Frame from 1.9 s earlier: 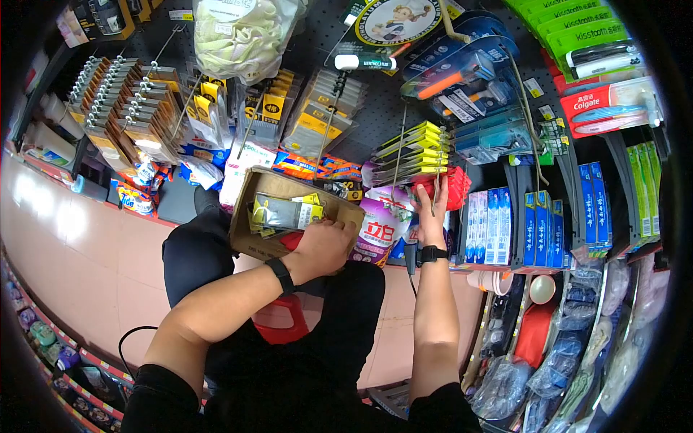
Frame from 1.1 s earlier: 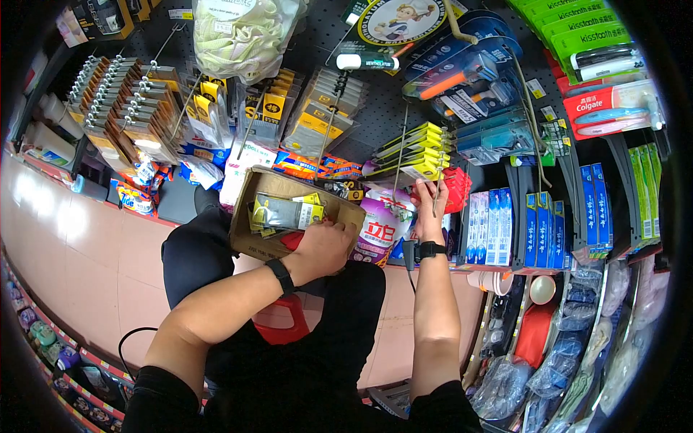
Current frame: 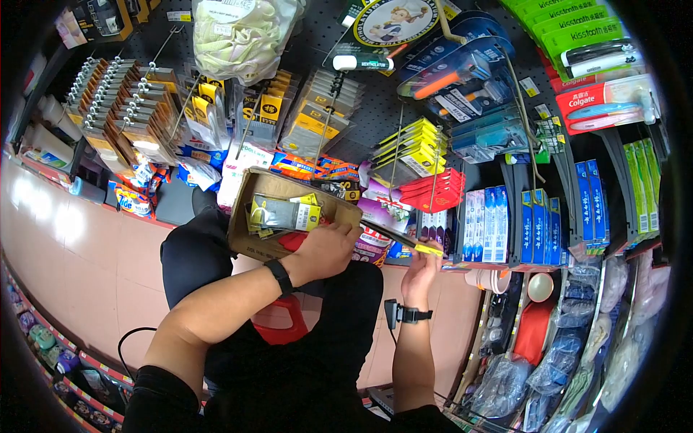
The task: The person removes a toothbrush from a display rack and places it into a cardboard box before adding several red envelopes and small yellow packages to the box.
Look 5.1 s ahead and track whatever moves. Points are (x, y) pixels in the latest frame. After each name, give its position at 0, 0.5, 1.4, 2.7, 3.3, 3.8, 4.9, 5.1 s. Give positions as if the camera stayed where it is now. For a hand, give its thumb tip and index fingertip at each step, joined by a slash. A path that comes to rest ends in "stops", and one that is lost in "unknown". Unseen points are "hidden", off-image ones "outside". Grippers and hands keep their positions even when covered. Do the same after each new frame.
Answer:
black socks with yellow card: (401, 237) (322, 240) (285, 227) (285, 227) (285, 227) (285, 227) hidden hidden
gray socks with yellow card: (406, 165) (406, 165) (406, 165) (400, 167) (397, 212) (363, 248) (293, 217) (293, 217)
left hand: (350, 251)/(354, 234) (340, 244)/(343, 227) (342, 248)/(342, 236) (344, 252)/(342, 245) (346, 251)/(346, 243) (363, 253)/(365, 234) (336, 249)/(336, 239) (334, 249)/(334, 243)
right hand: (428, 248)/(429, 241) (358, 255)/(352, 245) (417, 203)/(422, 194) (415, 175)/(419, 173) (420, 224)/(420, 218) (383, 263)/(382, 252) (419, 201)/(419, 194) (419, 184)/(434, 175)

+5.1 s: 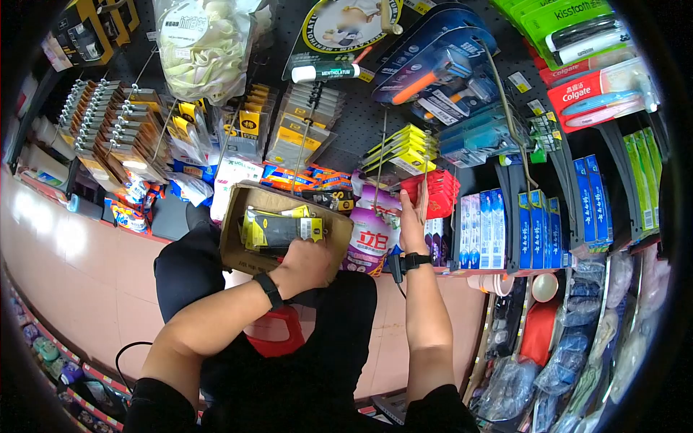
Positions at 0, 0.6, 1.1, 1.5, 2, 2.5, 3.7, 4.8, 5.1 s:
black socks with yellow card: (397, 165) (389, 168) (389, 199) (395, 245) (327, 261) (276, 243) stops
navy socks with yellow card: hidden hidden hidden hidden (395, 157) (395, 157) (391, 157) (369, 259) (336, 260)
left hand: (322, 263)/(322, 256) (326, 266)/(325, 255) (327, 264)/(327, 255) (335, 269)/(337, 254) (332, 266)/(337, 248) (330, 253)/(331, 233) (329, 268)/(329, 258) (354, 262)/(353, 244) (339, 259)/(341, 243)
right hand: (407, 192)/(425, 182) (406, 180)/(412, 174) (413, 211)/(413, 204) (422, 257)/(421, 251) (346, 271)/(345, 258) (339, 265)/(338, 257) (406, 167)/(414, 162) (383, 269)/(385, 260) (350, 270)/(349, 259)

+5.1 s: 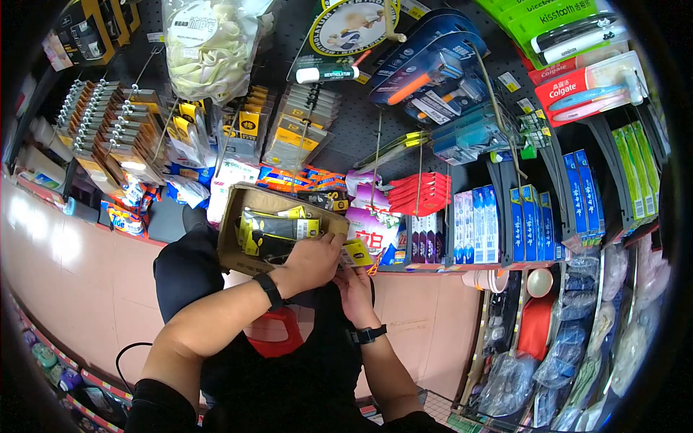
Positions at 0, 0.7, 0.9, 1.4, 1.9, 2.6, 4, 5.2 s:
navy socks with yellow card: (334, 258) (291, 234) stops
gray socks with yellow card: (392, 155) (392, 155) (392, 155) (392, 155) (383, 153) (375, 196) (277, 251) (275, 249)
left hand: (337, 256)/(339, 240) (332, 260)/(332, 249) (331, 260)/(331, 250) (327, 264)/(326, 254) (331, 267)/(329, 255) (329, 268)/(328, 257) (326, 267)/(327, 253) (325, 268)/(326, 261)
right hand: (348, 266)/(347, 256) (370, 244)/(364, 242) (400, 215)/(389, 212) (405, 163)/(418, 161) (401, 159)/(405, 155) (398, 206)/(400, 202) (361, 255)/(357, 249) (402, 161)/(405, 159)

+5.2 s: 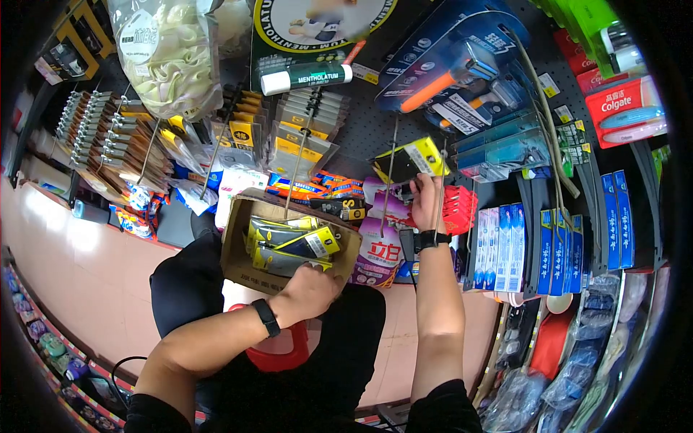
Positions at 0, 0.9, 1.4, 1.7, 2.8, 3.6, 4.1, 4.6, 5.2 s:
brown cardboard box: (289, 244) (277, 255) (276, 255) (275, 255) (288, 253) (287, 253) (275, 257) (277, 256) (286, 255)
black socks with yellow card: (407, 162) (380, 288) (325, 275) (284, 263) (287, 262) (287, 262) (287, 262) hidden hidden
red socks with gold print: (454, 221) (454, 221) (454, 221) (454, 221) (438, 222) (433, 262) (370, 284) (309, 258) (271, 268)
left hand: (328, 293)/(330, 284) (352, 297)/(355, 271) (327, 291)/(337, 254) (333, 281)/(342, 248) (333, 292)/(346, 272) (335, 290)/(343, 276) (357, 296)/(351, 274) (328, 276)/(328, 252) (328, 289)/(325, 281)
right hand: (421, 173)/(425, 171) (384, 305)/(390, 292) (337, 289)/(334, 277) (340, 288)/(339, 277) (450, 226)/(458, 229) (449, 269)/(454, 251) (380, 293)/(385, 280) (329, 278)/(330, 261) (412, 266)/(409, 264)

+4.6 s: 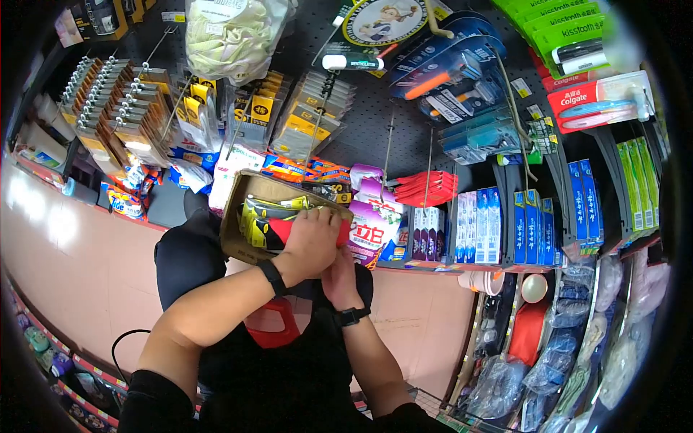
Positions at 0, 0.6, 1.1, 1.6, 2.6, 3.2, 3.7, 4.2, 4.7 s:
red socks with gold print: (306, 232) (267, 243) stops
red socks with gold print: (426, 196) (426, 196) (426, 195) (424, 196) (418, 233) (323, 248) (284, 211) (279, 193) (279, 193)
left hand: (332, 241)/(332, 219) (329, 256)/(326, 248) (324, 255)/(323, 250) (326, 256)/(324, 251) (328, 260)/(326, 253) (343, 258)/(346, 238) (336, 245)/(337, 231) (336, 255)/(336, 244) (336, 257)/(334, 250)
right hand: (331, 244)/(330, 230) (402, 237)/(400, 235) (438, 201)/(447, 196) (436, 204)/(441, 200) (436, 240)/(439, 233) (341, 261)/(342, 252) (345, 250)/(346, 240) (419, 225)/(421, 222) (437, 195)/(445, 191)

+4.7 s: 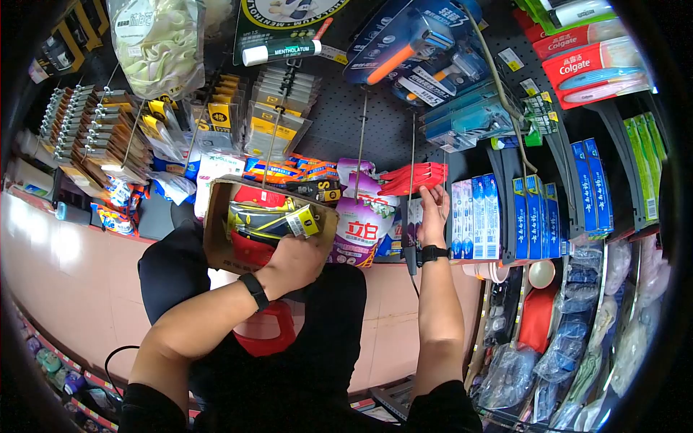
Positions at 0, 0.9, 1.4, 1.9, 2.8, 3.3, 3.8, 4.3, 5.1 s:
red socks with gold print: (413, 184) (410, 194) (400, 243) (296, 252) (268, 232) stops
red socks with gold print: hidden hidden (413, 178) (413, 178) (413, 178) (414, 178) (412, 174) (414, 181) (406, 235)
left hand: (315, 264)/(314, 257) (312, 261)/(312, 256) (317, 265)/(312, 259) (310, 260)/(313, 233) (314, 264)/(310, 256) stops
right hand: (425, 188)/(436, 182) (424, 205)/(427, 198) (415, 253)/(416, 252) (313, 267)/(314, 251) (406, 225)/(409, 220) (426, 182)/(439, 176) (424, 178)/(434, 175) (429, 184)/(433, 188) (431, 238)/(431, 232)

